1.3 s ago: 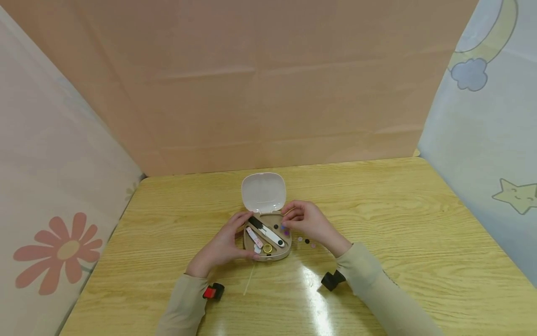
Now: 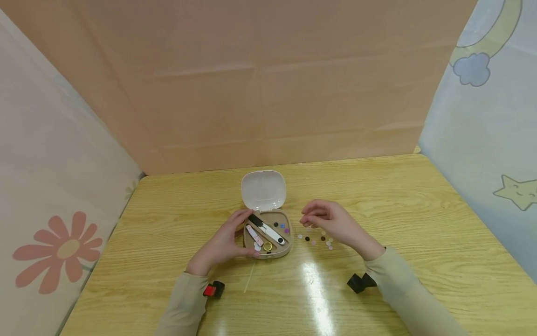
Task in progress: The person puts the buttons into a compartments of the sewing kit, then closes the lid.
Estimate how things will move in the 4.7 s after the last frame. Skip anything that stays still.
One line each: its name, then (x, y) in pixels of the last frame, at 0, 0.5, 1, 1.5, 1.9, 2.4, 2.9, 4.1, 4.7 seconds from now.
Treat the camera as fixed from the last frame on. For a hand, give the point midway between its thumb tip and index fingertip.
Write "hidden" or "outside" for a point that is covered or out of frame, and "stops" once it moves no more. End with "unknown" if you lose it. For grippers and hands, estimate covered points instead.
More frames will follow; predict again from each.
right hand: (310, 217) (324, 222) (334, 228) (339, 231) (339, 232) (338, 233) (336, 235) stops

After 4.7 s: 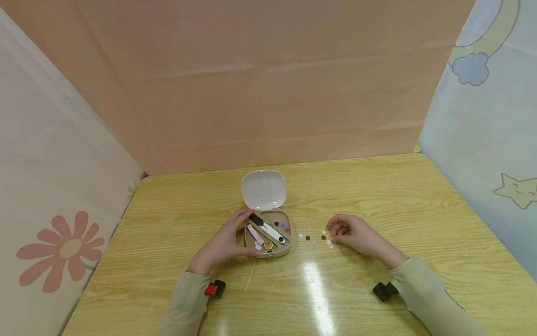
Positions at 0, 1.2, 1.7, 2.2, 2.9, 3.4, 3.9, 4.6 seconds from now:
small cream button: (329, 240) (333, 233) (331, 232) (327, 229) (309, 221) (298, 220) (289, 219) (284, 219)
right hand: (335, 236) (336, 230) (336, 227) (331, 222) (314, 215) (303, 214) (294, 214) (288, 215)

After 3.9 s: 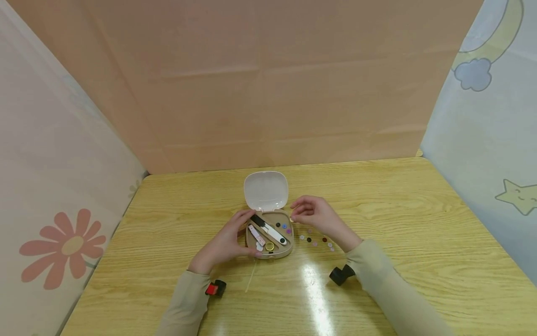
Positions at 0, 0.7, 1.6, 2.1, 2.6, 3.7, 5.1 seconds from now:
right hand: (296, 215) (290, 216) (290, 215) (297, 212) (313, 209) (331, 223) (335, 246)

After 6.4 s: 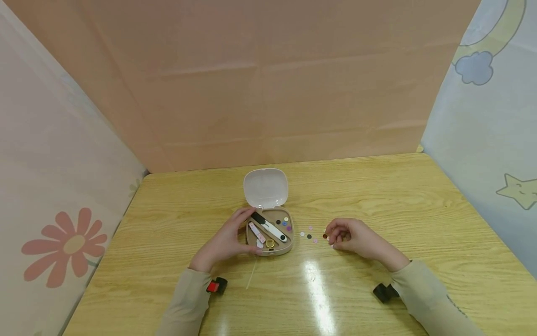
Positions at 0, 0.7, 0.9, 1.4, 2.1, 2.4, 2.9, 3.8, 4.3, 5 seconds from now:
small white button: (332, 246) (332, 246) (332, 246) (332, 246) (332, 246) (332, 246) (332, 246) (332, 245) (332, 244) (330, 233)
right hand: (335, 244) (333, 244) (333, 244) (335, 246) (336, 245) (335, 244) (337, 245) (337, 245) (337, 243) (334, 233)

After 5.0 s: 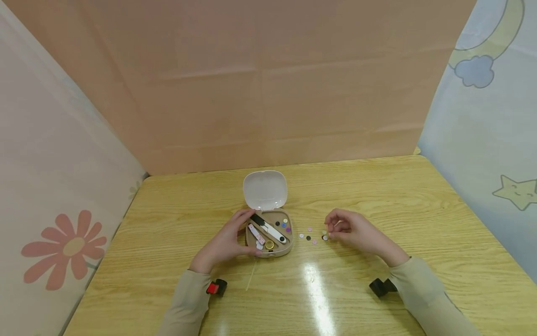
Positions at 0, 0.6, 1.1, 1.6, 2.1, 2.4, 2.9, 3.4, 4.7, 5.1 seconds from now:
small white button: (329, 234) (316, 225) (298, 219) (286, 217) (282, 219) stops
right hand: (333, 234) (319, 219) (301, 214) (289, 214) (286, 214) (286, 215) (288, 214) (308, 214) (332, 232) (332, 234)

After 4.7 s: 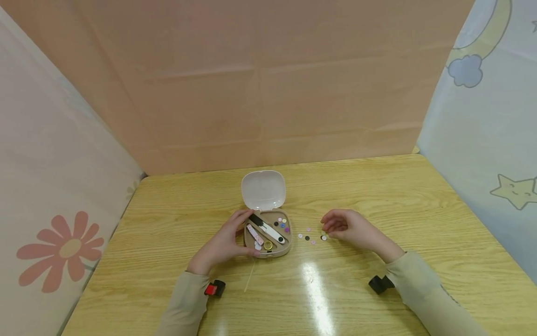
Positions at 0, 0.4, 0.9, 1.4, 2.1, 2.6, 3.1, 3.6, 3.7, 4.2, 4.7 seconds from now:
small white button: (324, 237) (324, 237) (324, 238) (323, 238) (322, 237) (323, 236) (325, 234) (326, 235) (327, 235) (327, 231) (319, 224)
right hand: (331, 232) (331, 234) (329, 236) (328, 237) (328, 237) (329, 237) (331, 238) (332, 237) (332, 235) (331, 229) (323, 220)

